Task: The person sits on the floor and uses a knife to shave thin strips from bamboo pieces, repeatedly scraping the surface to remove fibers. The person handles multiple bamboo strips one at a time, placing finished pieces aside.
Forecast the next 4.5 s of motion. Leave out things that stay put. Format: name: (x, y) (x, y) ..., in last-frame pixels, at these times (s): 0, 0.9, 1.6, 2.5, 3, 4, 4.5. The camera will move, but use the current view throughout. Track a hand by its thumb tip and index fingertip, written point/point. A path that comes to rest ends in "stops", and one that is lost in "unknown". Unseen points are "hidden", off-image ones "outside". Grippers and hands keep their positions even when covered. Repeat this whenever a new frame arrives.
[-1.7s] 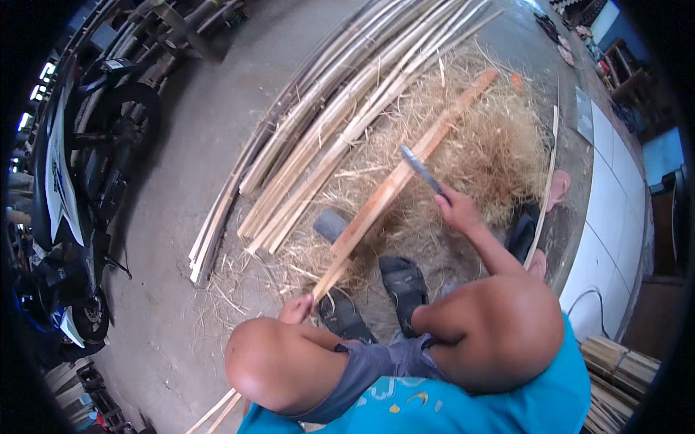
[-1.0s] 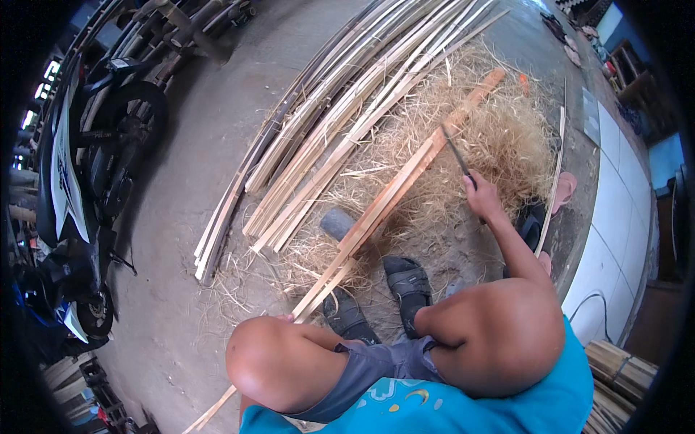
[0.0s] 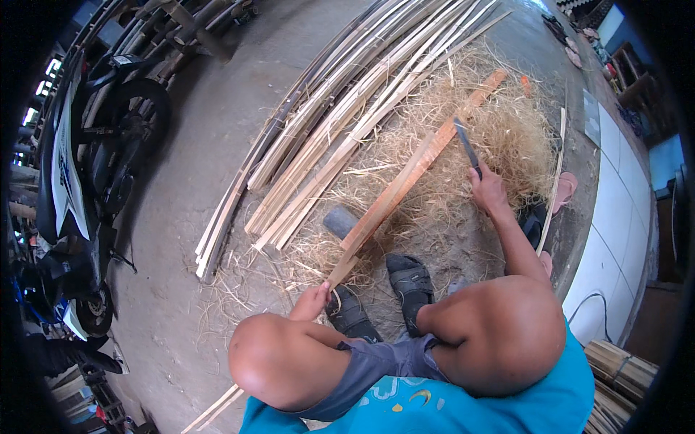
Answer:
knife with dark handle: (469, 150) (436, 178) (406, 202) (426, 186) (411, 196) (368, 234) (380, 225)
thin bamboo strip: (345, 260) (337, 265) (342, 257) (331, 269) hidden hidden hidden
left hand: (327, 285)/(327, 300) (316, 287)/(317, 296) (335, 267)/(332, 271) (309, 300)/(310, 312) (265, 241)/(260, 232) (421, 162)/(416, 166) (429, 148)/(426, 151)
right hand: (464, 177)/(467, 174) (440, 214)/(441, 203) (424, 234)/(425, 218) (437, 208)/(440, 197) (423, 222)/(426, 210) (405, 271)/(399, 267) (415, 259)/(413, 263)

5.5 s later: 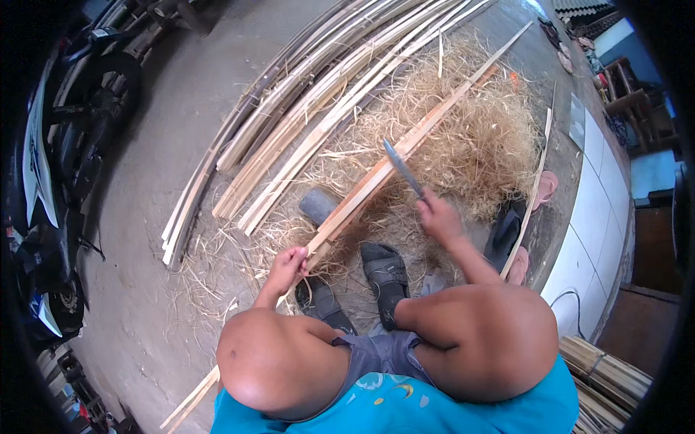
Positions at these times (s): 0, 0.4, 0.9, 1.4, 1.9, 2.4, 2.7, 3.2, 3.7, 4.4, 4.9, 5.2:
knife with dark handle: (405, 171) (457, 145) (351, 208) (475, 136) (428, 152) (361, 194) (395, 166) (443, 147) (451, 151) (425, 161) (372, 184) (483, 133)
long bamboo strip: (397, 158) (390, 160) (389, 157) (386, 164) (376, 174) (353, 185) (351, 193) (347, 203) (338, 213) (332, 222) (323, 231) (320, 229)
left hand: (308, 250)/(314, 259) (296, 249)/(299, 259) (290, 261)/(288, 275) (278, 272)/(274, 291) (267, 285)/(267, 295) (283, 267)/(282, 281) (281, 269)/(279, 287) (272, 278)/(272, 290) (269, 282)/(266, 292) (289, 270)/(289, 282) (291, 262)/(294, 271) (272, 281)/(272, 291)
right hand: (419, 212)/(423, 197) (449, 177)/(453, 171) (409, 203)/(410, 188) (458, 165)/(460, 164) (434, 181)/(436, 174) (404, 207)/(404, 195) (422, 196)/(425, 184) (436, 185)/(438, 172) (441, 176)/(442, 169) (429, 192)/(430, 179) (411, 198)/(411, 182) (478, 161)/(482, 154)

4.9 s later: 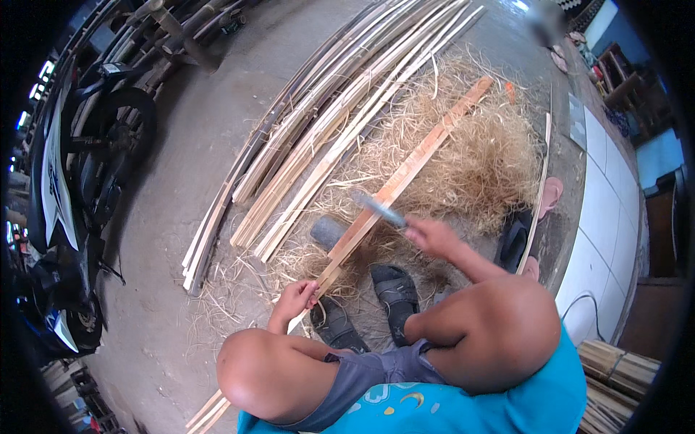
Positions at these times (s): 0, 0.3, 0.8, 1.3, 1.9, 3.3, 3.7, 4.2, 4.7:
knife with dark handle: (384, 212) (488, 154) (455, 169) (459, 158) (457, 175) (416, 211) stops
long bamboo strip: (339, 258) (337, 256) (333, 270) (319, 286) (324, 276) hidden hidden hidden hidden
small bundle of bamboo strips: (299, 319) (299, 319) (299, 319) (299, 319) (299, 319) (217, 413) (221, 411) (226, 421) outside
left hand: (309, 287)/(312, 296) (291, 305)/(291, 315) (317, 285)/(313, 291) (299, 308)/(301, 317) (312, 281)/(312, 292) (257, 357)/(257, 365) (251, 350)/(260, 369) (253, 359)/(258, 359) (259, 372)/(266, 359)
right hand: (421, 223)/(421, 207) (484, 182)/(488, 174) (453, 204)/(456, 197) (447, 197)/(449, 188) (452, 210)/(455, 202) (445, 216)/(443, 205) (416, 142)/(406, 127) (284, 309)/(274, 299) (305, 328)/(300, 321)

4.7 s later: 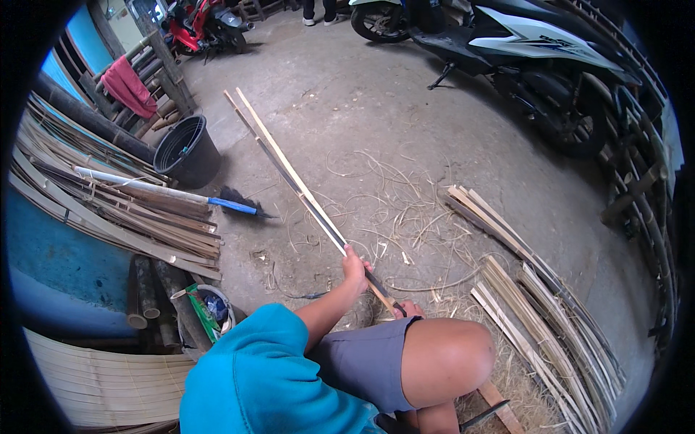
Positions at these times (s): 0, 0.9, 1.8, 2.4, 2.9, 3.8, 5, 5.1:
small bundle of bamboo strips: (345, 250) (353, 259) (386, 266) (461, 281) (568, 379) outside (552, 429) outside
left hand: (345, 244)/(356, 254) (348, 248)/(358, 251) (311, 181)/(331, 190) (415, 213)/(429, 231) (484, 303)/(492, 265) (457, 249)/(450, 233) (498, 330)/(510, 309) (495, 309)/(511, 284)
right hand: (395, 311)/(401, 305) (403, 305)/(411, 300) (533, 381)/(543, 386) (557, 383)/(585, 365) (557, 375)/(571, 372) (581, 429)/(585, 428) (512, 353)/(525, 339) (514, 357)/(527, 344)

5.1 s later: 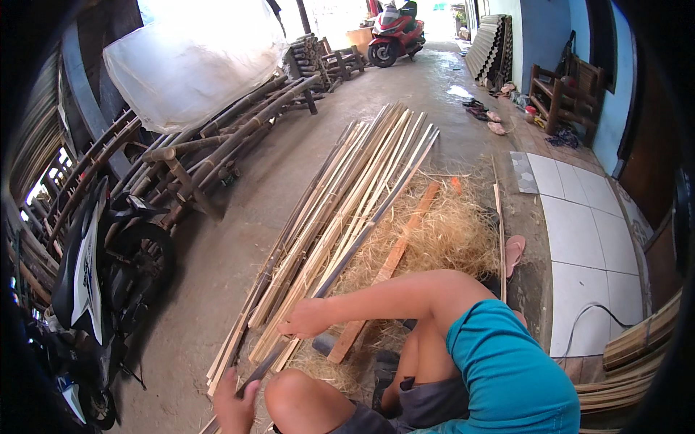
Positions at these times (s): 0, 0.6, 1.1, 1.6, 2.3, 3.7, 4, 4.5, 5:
small bundle of bamboo strips: (317, 294) (320, 303) (315, 287) (323, 293) (339, 322) (315, 306) (328, 295) (315, 294) (317, 290)
left hand: (250, 385)/(231, 374) (187, 401)/(185, 392) (261, 387)/(247, 379) (251, 401)/(245, 397) outside (307, 316)/(306, 332) (317, 320)/(313, 333) (307, 326)/(298, 333) (302, 326)/(294, 333)
right hand: (301, 335)/(286, 327) (303, 347)/(286, 339) (293, 339)/(280, 327) (371, 234)/(372, 245) (346, 292)/(341, 305) (357, 251)/(362, 248) (490, 236)/(488, 235) (455, 283)/(458, 285) (501, 235)/(495, 234)

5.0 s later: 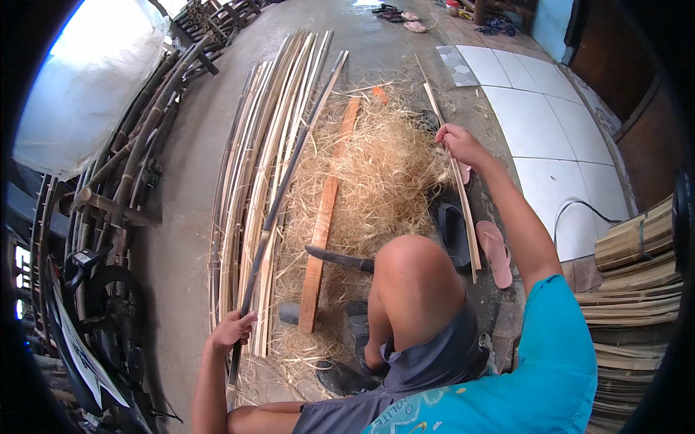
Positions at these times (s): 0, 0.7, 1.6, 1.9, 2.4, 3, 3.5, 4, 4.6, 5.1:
small bundle of bamboo strips: (254, 271) (258, 265) (263, 267) (251, 276) (257, 265) (252, 280) (245, 296) (256, 295) (257, 299) (262, 292)
thin bamboo fiber strand: (443, 152) (446, 91) (406, 143) (404, 171) (377, 91) (258, 302) (290, 284) (264, 297) (269, 300) (271, 293)
left hand: (255, 314)/(251, 324) (257, 313)/(251, 325) (263, 317)/(260, 325) (258, 317)/(253, 326) (260, 306)/(259, 317) (250, 280)/(267, 297) (252, 285)/(260, 300) (262, 288)/(272, 302) (263, 291)/(268, 306) (265, 287)/(275, 299)
right hand: (440, 144)/(433, 144) (468, 103)/(472, 100) (402, 149)/(405, 137) (415, 169)/(418, 165) (397, 95)/(389, 95) (260, 294)/(268, 295) (349, 268)/(352, 256) (271, 309)/(269, 300) (275, 305)/(278, 306) (272, 298)/(273, 300)

